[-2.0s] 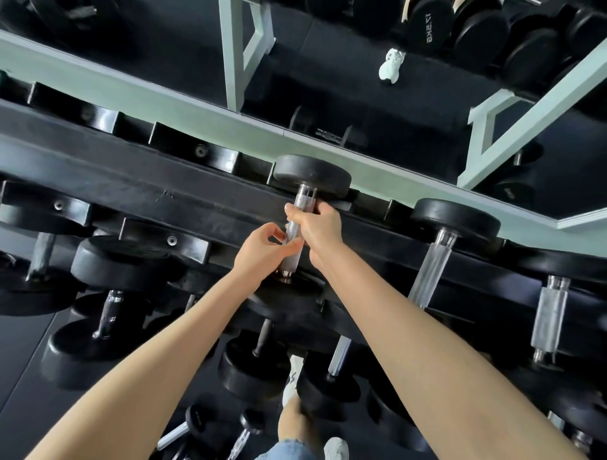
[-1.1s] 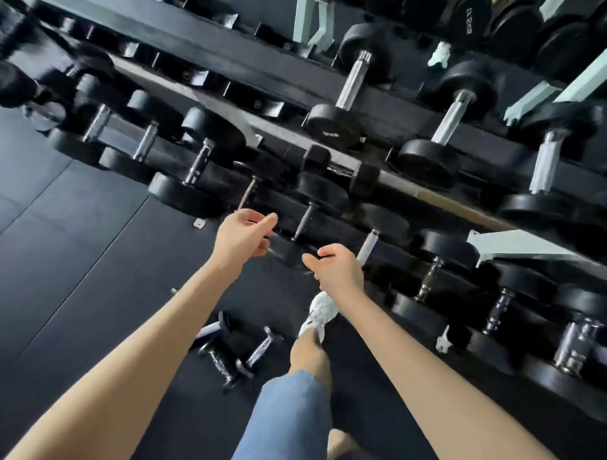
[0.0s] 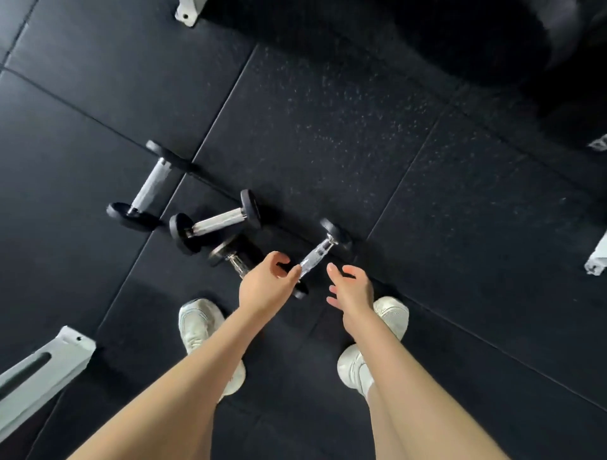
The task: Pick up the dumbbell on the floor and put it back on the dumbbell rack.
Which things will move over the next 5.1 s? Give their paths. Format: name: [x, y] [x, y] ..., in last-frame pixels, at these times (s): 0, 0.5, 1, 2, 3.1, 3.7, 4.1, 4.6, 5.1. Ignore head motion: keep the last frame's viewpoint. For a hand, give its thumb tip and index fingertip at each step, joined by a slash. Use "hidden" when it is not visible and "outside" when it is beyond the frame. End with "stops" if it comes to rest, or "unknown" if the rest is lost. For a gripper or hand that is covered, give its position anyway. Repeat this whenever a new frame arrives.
small black dumbbell with contoured chrome handle: [315, 258] [316, 256] [324, 271] hidden hidden hidden hidden hidden hidden
left hand: [298, 261]/[288, 258] [316, 266]/[305, 250] [324, 281]/[315, 269] unknown
right hand: [329, 265]/[340, 267] [312, 241]/[331, 248] [320, 249]/[326, 255] unknown

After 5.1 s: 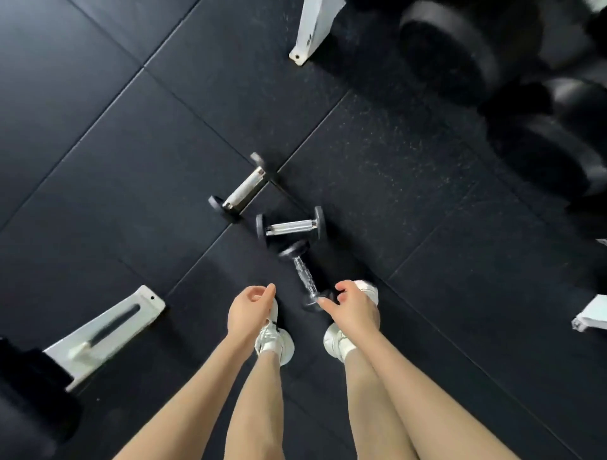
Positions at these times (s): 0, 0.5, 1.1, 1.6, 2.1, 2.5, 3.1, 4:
small black dumbbell with contoured chrome handle: [305, 276] [305, 274] [309, 280] [329, 295] hidden hidden hidden hidden
left hand: [274, 283]/[274, 295] [301, 262]/[293, 266] [308, 264]/[304, 264] [328, 253]/[317, 242] unknown
right hand: [320, 296]/[336, 286] [303, 283]/[314, 272] [306, 290]/[309, 288] [320, 325]/[337, 286] unknown

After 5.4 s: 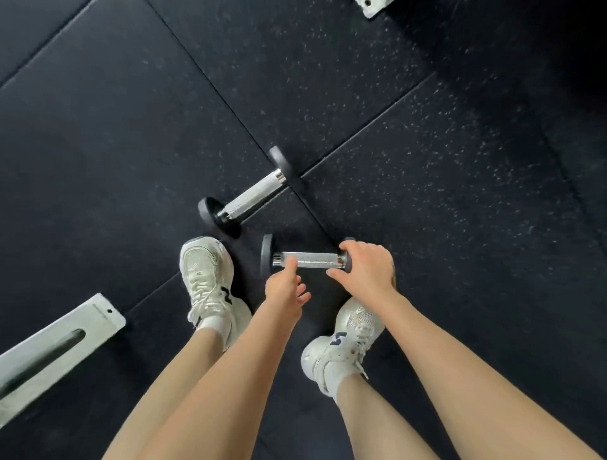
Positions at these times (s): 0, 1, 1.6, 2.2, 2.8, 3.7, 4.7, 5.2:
small black dumbbell with straight silver handle: [309, 260] [323, 282] hidden hidden hidden hidden hidden hidden
left hand: [298, 256]/[301, 270] [334, 253]/[312, 258] unknown
right hand: [326, 266]/[339, 243] [347, 334]/[344, 302] unknown

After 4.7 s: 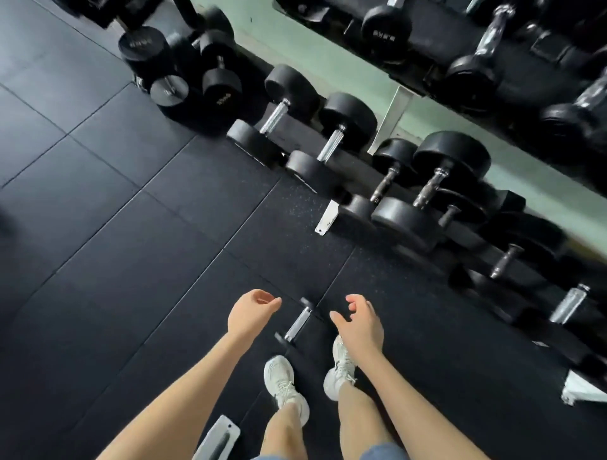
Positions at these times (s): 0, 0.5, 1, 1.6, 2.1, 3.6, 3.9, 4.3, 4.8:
small black dumbbell with straight silver handle: [298, 323] [298, 323] [299, 324] [305, 321] [334, 273] outside outside outside outside
left hand: [281, 297]/[278, 300] [290, 320]/[286, 319] [298, 325]/[291, 320] [306, 322]/[305, 317] [338, 276]/[333, 269] outside outside outside outside
right hand: [332, 310]/[344, 298] [313, 320]/[322, 315] [299, 318]/[309, 318] [304, 313]/[313, 313] [329, 261]/[338, 258] outside outside outside outside

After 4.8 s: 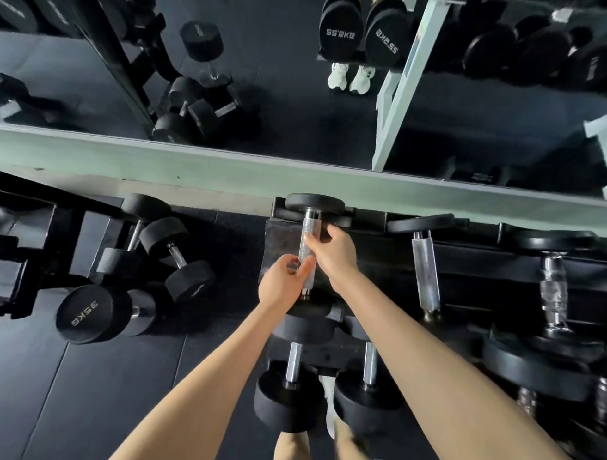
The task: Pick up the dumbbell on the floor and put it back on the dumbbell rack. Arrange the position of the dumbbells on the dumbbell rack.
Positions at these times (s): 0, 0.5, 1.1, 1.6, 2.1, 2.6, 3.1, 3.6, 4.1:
left hand: [313, 255]/[301, 260] [417, 269]/[407, 261] [440, 252]/[442, 256] [435, 251]/[437, 258] [442, 252]/[442, 260] [493, 265]/[482, 277] [558, 261]/[540, 259] [562, 265]/[536, 259] [581, 266]/[557, 263]
right hand: [306, 230]/[327, 220] [425, 292]/[435, 290] [423, 286]/[420, 295] [428, 286]/[423, 292] [431, 285]/[429, 292] [590, 318]/[591, 313] [554, 293]/[541, 303] [557, 294]/[538, 300] outside

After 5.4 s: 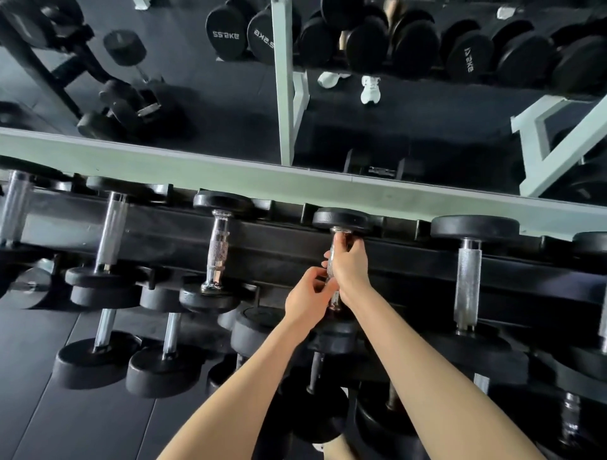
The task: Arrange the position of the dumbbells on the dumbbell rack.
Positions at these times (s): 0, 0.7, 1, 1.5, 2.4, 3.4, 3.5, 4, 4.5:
black dumbbell with thick heads and straight handle: [601, 318] [601, 318] [601, 318] [601, 318] outside outside stops
left hand: [335, 276]/[331, 274] [326, 264]/[311, 258] [402, 266]/[395, 263] [596, 278]/[581, 277] outside outside outside outside outside
right hand: [339, 232]/[339, 240] [457, 288]/[452, 289] [491, 286]/[495, 290] outside [602, 329]/[589, 307] outside outside outside outside

